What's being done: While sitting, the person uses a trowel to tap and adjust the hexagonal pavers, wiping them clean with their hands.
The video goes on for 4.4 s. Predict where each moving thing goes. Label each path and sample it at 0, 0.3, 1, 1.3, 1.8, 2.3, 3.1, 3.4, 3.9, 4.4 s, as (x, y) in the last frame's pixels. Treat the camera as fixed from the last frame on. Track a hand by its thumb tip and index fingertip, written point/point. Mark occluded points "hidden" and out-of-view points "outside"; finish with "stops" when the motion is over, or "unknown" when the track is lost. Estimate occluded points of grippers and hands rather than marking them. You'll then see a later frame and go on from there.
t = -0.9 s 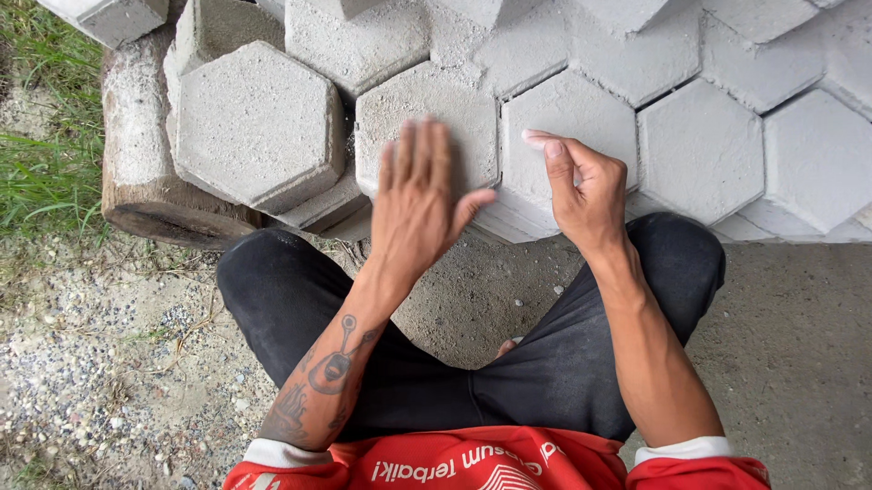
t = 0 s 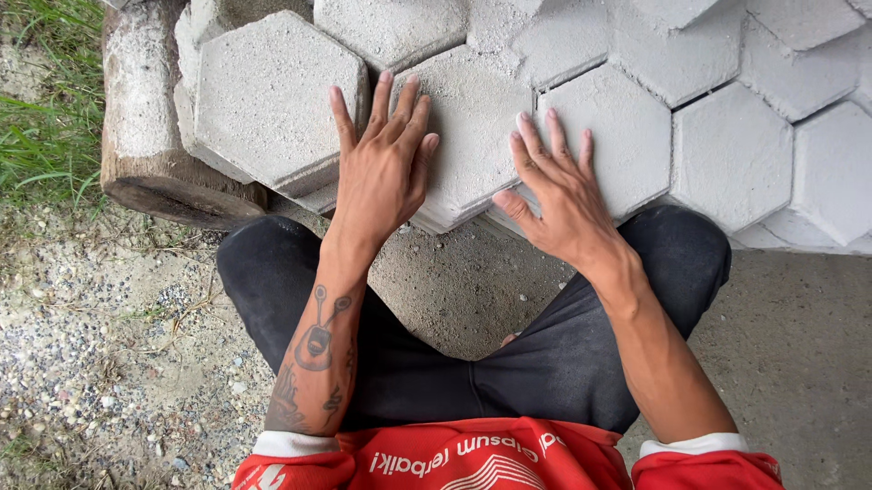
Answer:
left hand: (435, 139)/(429, 98) (433, 111)/(435, 76) (421, 99)/(427, 73) (441, 110)/(445, 83) (518, 153)/(459, 92) (539, 146)/(492, 87) (476, 94)/(437, 33) (350, 43)/(354, 9) (346, 87)/(355, 49) (187, 52)/(157, 6)
right hand: (497, 200)/(510, 135) (469, 220)/(479, 143) (468, 214)/(465, 140) (481, 227)/(493, 154) (534, 125)/(555, 94) (547, 135)/(544, 105) (519, 130)/(549, 100) (502, 130)/(532, 104) (488, 120)/(536, 103) (309, 75)/(313, 12)

